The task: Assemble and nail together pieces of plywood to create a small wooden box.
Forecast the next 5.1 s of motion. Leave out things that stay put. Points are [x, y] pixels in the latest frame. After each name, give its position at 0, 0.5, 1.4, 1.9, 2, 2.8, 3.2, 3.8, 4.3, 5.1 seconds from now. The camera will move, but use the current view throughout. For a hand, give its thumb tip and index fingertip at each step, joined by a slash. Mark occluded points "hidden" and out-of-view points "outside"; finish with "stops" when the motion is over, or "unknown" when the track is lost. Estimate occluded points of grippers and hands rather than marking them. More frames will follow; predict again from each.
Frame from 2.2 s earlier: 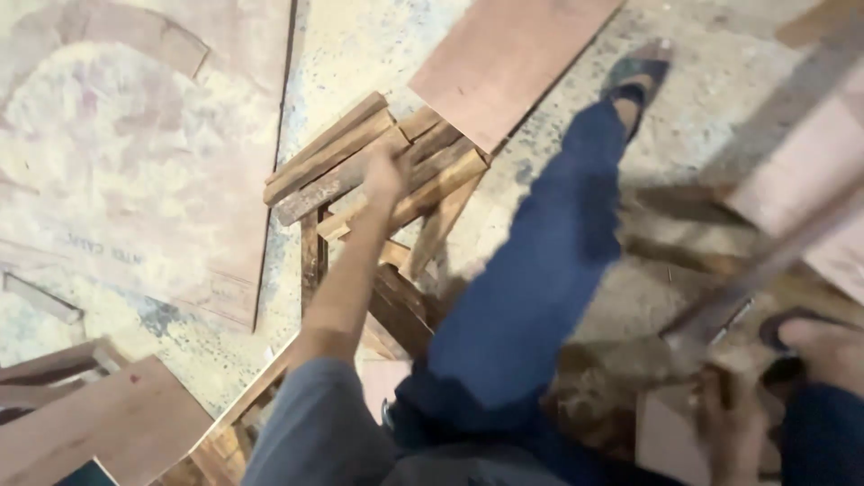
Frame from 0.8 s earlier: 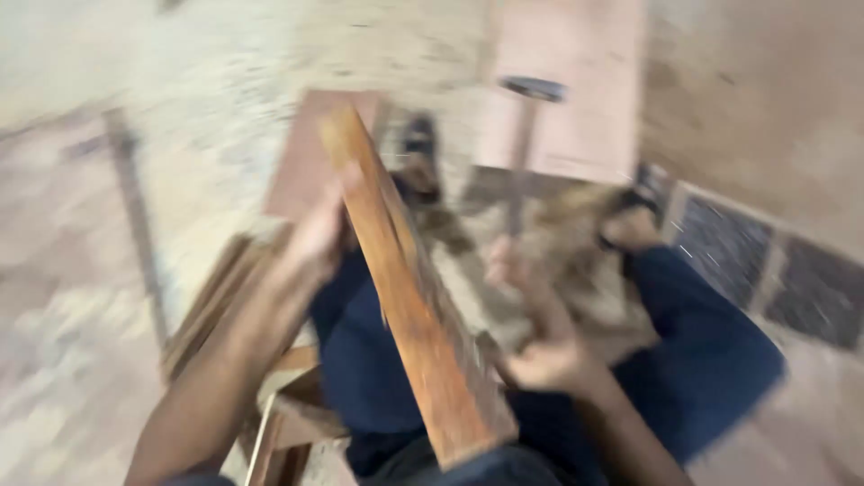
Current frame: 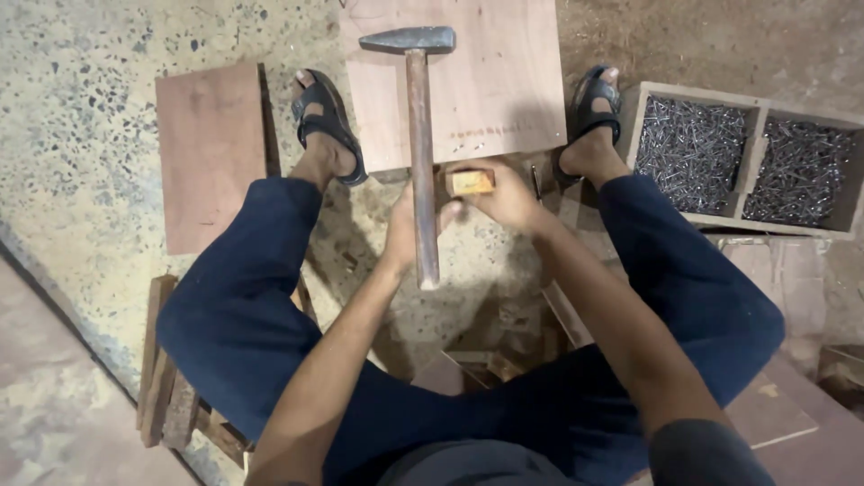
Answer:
hammer with wooden handle: [420, 146] [420, 146] [420, 146] [420, 146] [420, 146] [436, 140] [550, 237] outside [526, 226] [524, 254]
large plywood panel: [462, 70] [462, 70] [462, 70] [462, 70] [462, 70] [462, 70] [450, 36] [458, 40] [460, 7] [457, 27]
short wooden batten: [470, 182] [468, 169] [478, 158] [476, 160] [477, 159] hidden hidden hidden hidden hidden
left hand: [456, 204]/[441, 172] [473, 179]/[469, 159] [471, 156]/[455, 163] [473, 156]/[459, 157] [467, 154]/[462, 161] [454, 157]/[461, 169] [455, 150]/[464, 159] [454, 147]/[464, 154] [436, 138]/[456, 168] [432, 145]/[453, 177]
right hand: [459, 199]/[451, 177] [463, 184]/[465, 151] [519, 141]/[510, 165] [516, 142]/[507, 162] [514, 140]/[505, 153] [435, 199]/[467, 150] [561, 270]/[546, 285] [602, 257]/[588, 281] [544, 241]/[538, 272] [526, 267]/[521, 297]

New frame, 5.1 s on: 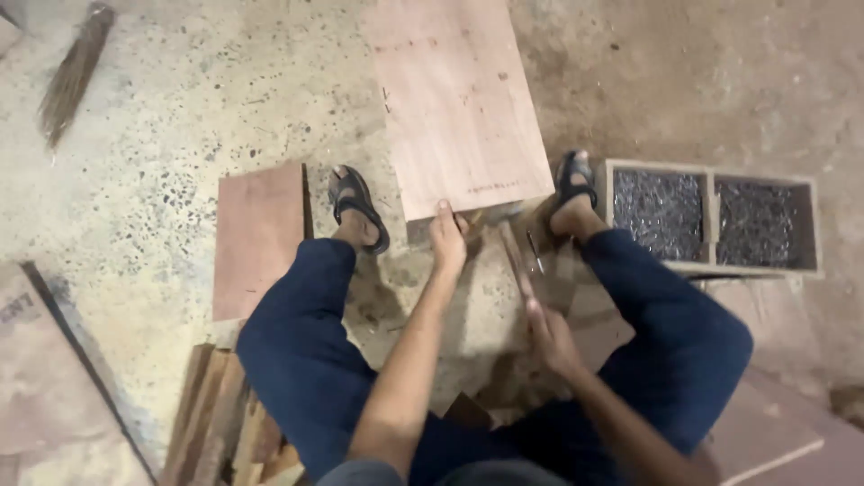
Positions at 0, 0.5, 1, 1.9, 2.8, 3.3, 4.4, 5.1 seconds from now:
hammer with wooden handle: [520, 270] [514, 314] hidden hidden hidden hidden [508, 269] [508, 269]
large plywood panel: [455, 101] [488, 108] [480, 120] [456, 118] [523, 133] [494, 98] stops
short wooden batten: hidden hidden hidden hidden [305, 351] [325, 367] [476, 188] [454, 178]
left hand: [438, 193]/[456, 219] [412, 36]/[405, 31] outside [523, 210]/[525, 201] [279, 347]/[274, 360] [311, 367]/[342, 362] [400, 152]/[402, 148] [430, 156]/[418, 124]
right hand: [525, 293]/[524, 323] [513, 329]/[512, 336] [540, 266]/[537, 261] unknown

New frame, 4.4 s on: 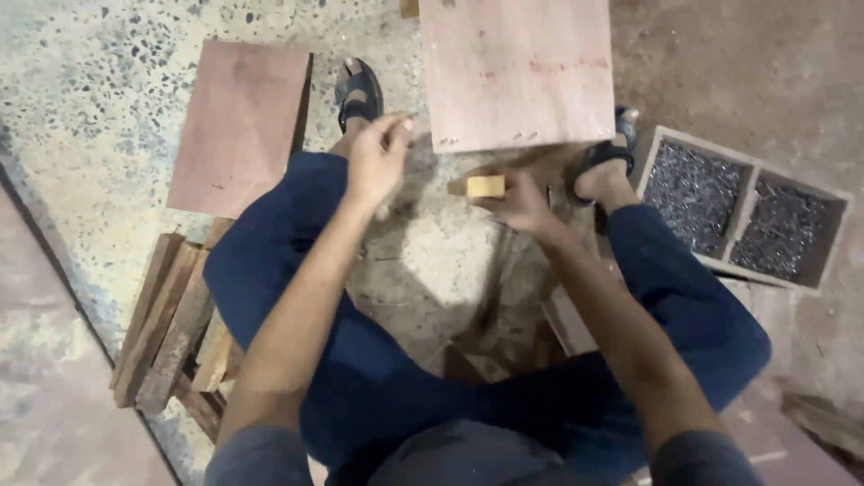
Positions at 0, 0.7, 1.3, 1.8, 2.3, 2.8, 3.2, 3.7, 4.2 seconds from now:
hammer with wooden handle: [494, 277] [494, 277] [494, 277] [494, 277] [494, 277] [507, 264] [544, 200] [513, 209] [575, 169]
large plywood panel: [517, 61] [517, 61] [544, 77] [535, 72] [525, 78] [521, 72] [523, 68] [533, 55] [525, 43]
short wooden batten: [483, 186] [461, 168] [445, 162] [439, 161] [431, 172] [432, 169] hidden hidden hidden
left hand: [408, 128]/[411, 123] [441, 141]/[435, 102] [465, 168]/[460, 127] [465, 168]/[457, 126] [458, 176]/[450, 137] [461, 179]/[455, 143] [470, 175]/[463, 138] [474, 169]/[469, 135] [475, 175]/[470, 139]
right hand: [469, 202]/[470, 180] [450, 183]/[459, 148] [508, 146]/[495, 143] [501, 143]/[494, 136] [494, 180]/[484, 177] [502, 286]/[502, 290] [543, 258]/[526, 273] [544, 247]/[528, 260] [569, 237]/[553, 251]

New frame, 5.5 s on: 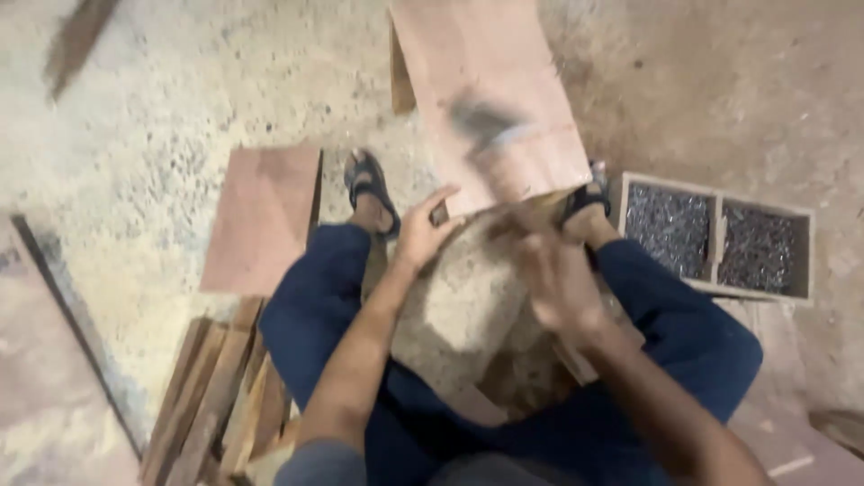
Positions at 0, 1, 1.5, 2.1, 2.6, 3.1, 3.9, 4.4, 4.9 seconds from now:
hammer with wooden handle: [510, 189] [537, 175] [549, 169] [549, 169] [549, 169] [549, 169] [549, 169] [549, 169] [551, 247]
large plywood panel: [483, 88] [485, 152] [485, 152] [485, 152] [485, 152] [485, 152] [485, 152] [485, 152] [489, 117]
short wooden batten: hidden [234, 406] [216, 435] [565, 261] [506, 233] [500, 225] [504, 227] hidden hidden
left hand: [463, 220]/[455, 185] [245, 342]/[218, 344] [226, 449]/[213, 432] [479, 236]/[472, 233] [498, 251]/[487, 226] [491, 230]/[487, 237] [499, 226]/[482, 243] [470, 209]/[480, 244] [472, 204]/[477, 241]

